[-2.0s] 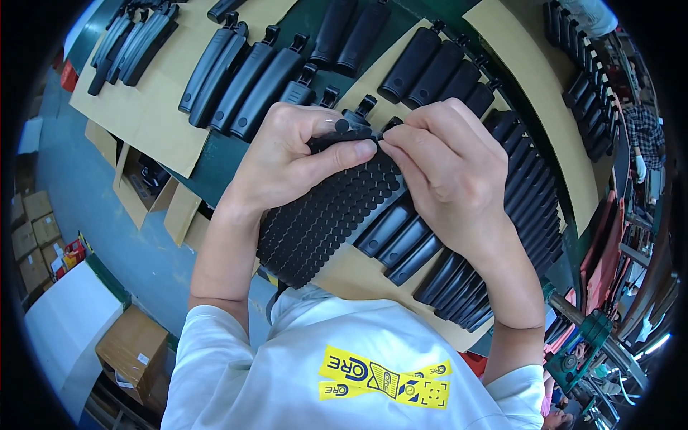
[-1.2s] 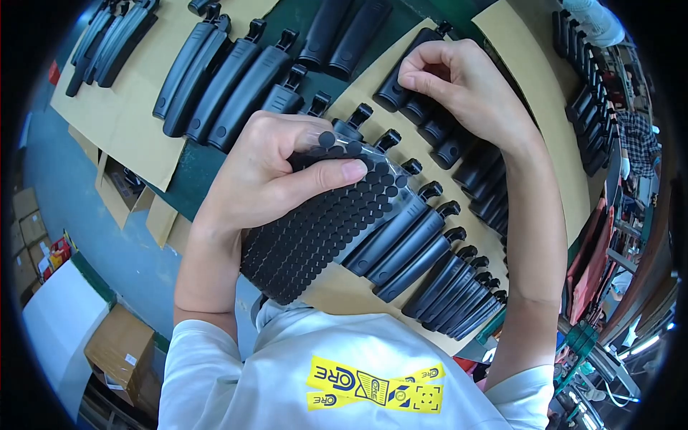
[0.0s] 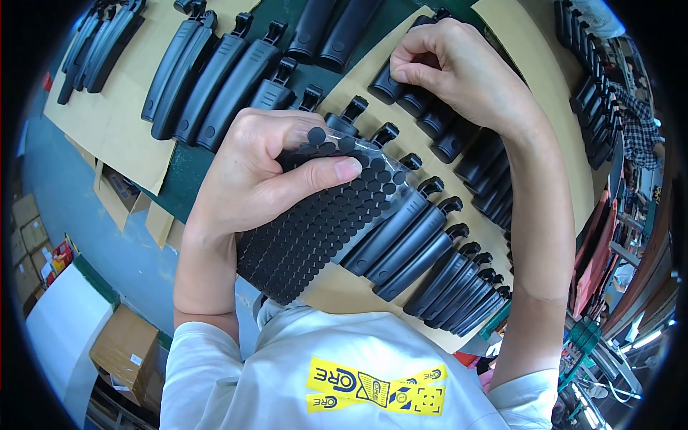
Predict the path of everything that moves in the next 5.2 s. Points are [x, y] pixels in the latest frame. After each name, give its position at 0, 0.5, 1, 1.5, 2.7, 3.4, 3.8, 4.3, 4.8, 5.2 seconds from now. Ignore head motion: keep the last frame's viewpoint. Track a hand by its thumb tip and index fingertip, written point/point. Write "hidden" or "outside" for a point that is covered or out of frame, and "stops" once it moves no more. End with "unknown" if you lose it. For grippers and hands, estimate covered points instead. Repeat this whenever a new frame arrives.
right hand: [399, 77]/[411, 81] [400, 73]/[405, 74] [417, 95]/[398, 78] [396, 138]/[380, 117] [368, 157]/[364, 155] [429, 85]/[433, 91] [427, 87]/[432, 94] [425, 87]/[431, 91] [443, 93]/[437, 84] [433, 102]/[428, 89]

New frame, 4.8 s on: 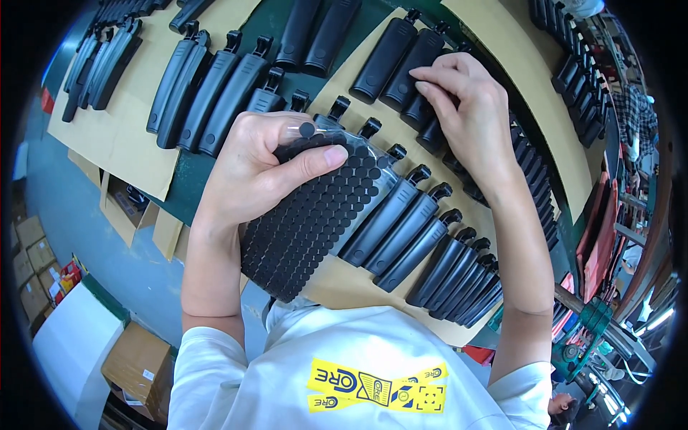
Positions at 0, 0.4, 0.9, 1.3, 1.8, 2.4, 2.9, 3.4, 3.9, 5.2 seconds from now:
sheet of black adhesive dots: [307, 213] [305, 214] [301, 219] [299, 225] [308, 214] stops
left hand: [341, 160]/[316, 167] [340, 157]/[317, 167] [329, 154]/[310, 163] [322, 159]/[309, 161] [331, 152]/[304, 168] stops
right hand: [423, 86]/[416, 79] [414, 96]/[408, 85] [354, 135]/[345, 117] [311, 146]/[311, 140] [401, 108]/[399, 109] [424, 100]/[431, 111] [424, 101]/[430, 111] [425, 101]/[428, 108] [439, 105]/[431, 100] [382, 169]/[380, 151]

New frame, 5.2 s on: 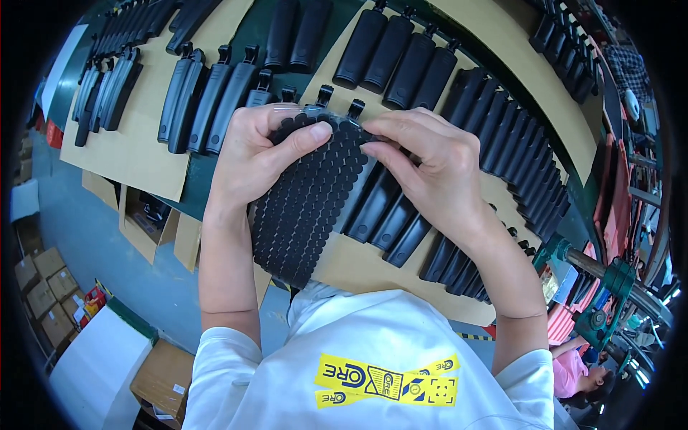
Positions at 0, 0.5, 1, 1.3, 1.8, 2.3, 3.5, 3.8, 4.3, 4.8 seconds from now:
right hand: [373, 146]/[367, 128] [370, 143]/[367, 137] [373, 141]/[368, 134] [372, 139]/[366, 130] [376, 138]/[370, 132] [374, 139]/[369, 135] [444, 94]/[447, 102] [429, 103]/[432, 111] [427, 103]/[431, 111] [428, 97]/[434, 109]

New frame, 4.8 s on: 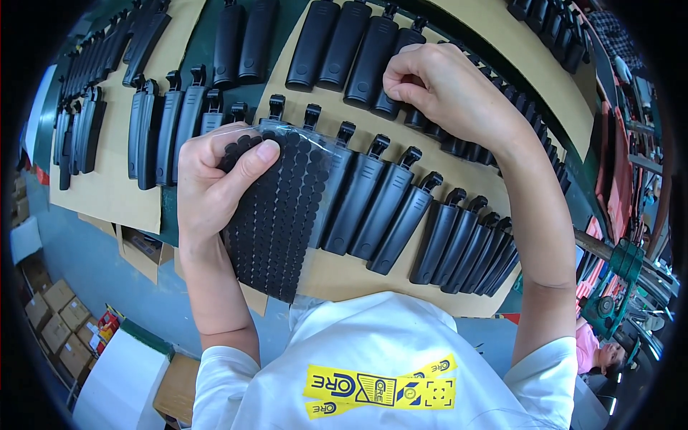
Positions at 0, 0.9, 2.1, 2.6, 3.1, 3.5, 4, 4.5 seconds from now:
sheet of black adhesive dots: [274, 213] [274, 213] [268, 214] [260, 262] [362, 284] [350, 268] [363, 279] [389, 280]
black plastic handle: [313, 45] [313, 45] [313, 45] [313, 45] [308, 34] [280, 24] [256, 25] [256, 25]
black plastic handle: [344, 46] [344, 46] [344, 46] [344, 46] [277, 37] [250, 26] [231, 31] [231, 31]
black plastic handle: [371, 61] [371, 61] [371, 61] [366, 56] [333, 46] [302, 36] [281, 31] [281, 31]
black plastic handle: [394, 73] [394, 73] [394, 73] [397, 69] [361, 57] [328, 44] [309, 39] [309, 39]
black plastic handle: [228, 45] [228, 45] [228, 45] [228, 45] [228, 45] [202, 31] [189, 32] [189, 32]
black plastic handle: [258, 40] [258, 40] [258, 40] [258, 40] [258, 40] [225, 28] [211, 28] [211, 28]
black plastic handle: [435, 74] [435, 74] [435, 74] [435, 74] [435, 74] [435, 74] [428, 97] [389, 67]
black plastic handle: hidden hidden hidden hidden hidden hidden [447, 119] [415, 79]
right hand: [399, 85]/[407, 98] [407, 90]/[399, 87] [395, 104]/[385, 95] [406, 82]/[396, 60] [370, 77]/[354, 54] [341, 64]/[318, 41] [443, 91]/[437, 49] [405, 110]/[403, 62]

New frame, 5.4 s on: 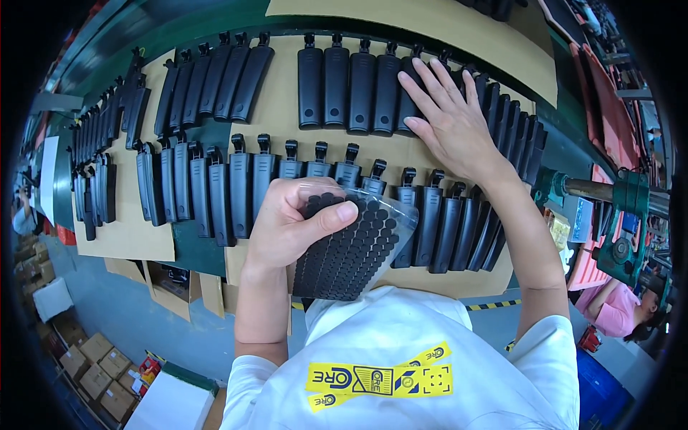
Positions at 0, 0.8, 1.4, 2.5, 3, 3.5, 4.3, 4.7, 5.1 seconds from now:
sheet of black adhesive dots: [349, 245] [367, 272] [380, 265] [348, 239] [355, 239] stops
left hand: [353, 217]/[349, 215] [383, 243]/[371, 250] [380, 235]/[368, 246] [369, 193]/[348, 216] [370, 192]/[348, 213] [370, 199]/[350, 217] [370, 199]/[356, 214] stops
right hand: [411, 114]/[405, 77] [398, 260]/[390, 223] [413, 224]/[402, 206] [380, 176]/[371, 171] [386, 129]/[386, 129] [322, 99]/[330, 102] [307, 111]/[320, 111] [317, 101]/[325, 101] [335, 100]/[325, 98]

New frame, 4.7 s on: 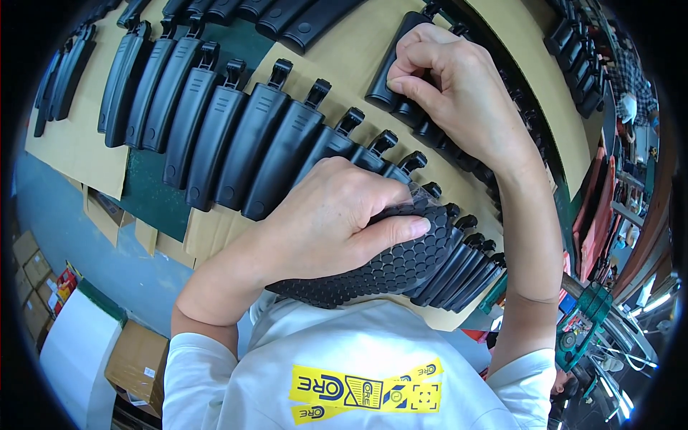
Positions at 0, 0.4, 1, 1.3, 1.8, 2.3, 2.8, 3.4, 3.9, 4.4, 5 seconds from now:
left hand: [413, 226]/[385, 230] [409, 225]/[383, 226] [417, 223]/[380, 228] [416, 221]/[378, 227] [414, 215]/[377, 225] [412, 216]/[371, 225] [413, 222]/[375, 231] [413, 222]/[375, 228] [415, 219]/[378, 228] stops
right hand: [396, 77]/[406, 83] [414, 88]/[405, 80] [422, 109]/[404, 91] [442, 199]/[437, 185] [439, 215]/[442, 208] [472, 193]/[475, 192] [424, 99]/[429, 105] [424, 100]/[427, 105] [430, 107]/[428, 104] [444, 131]/[426, 105] [448, 151]/[440, 138]

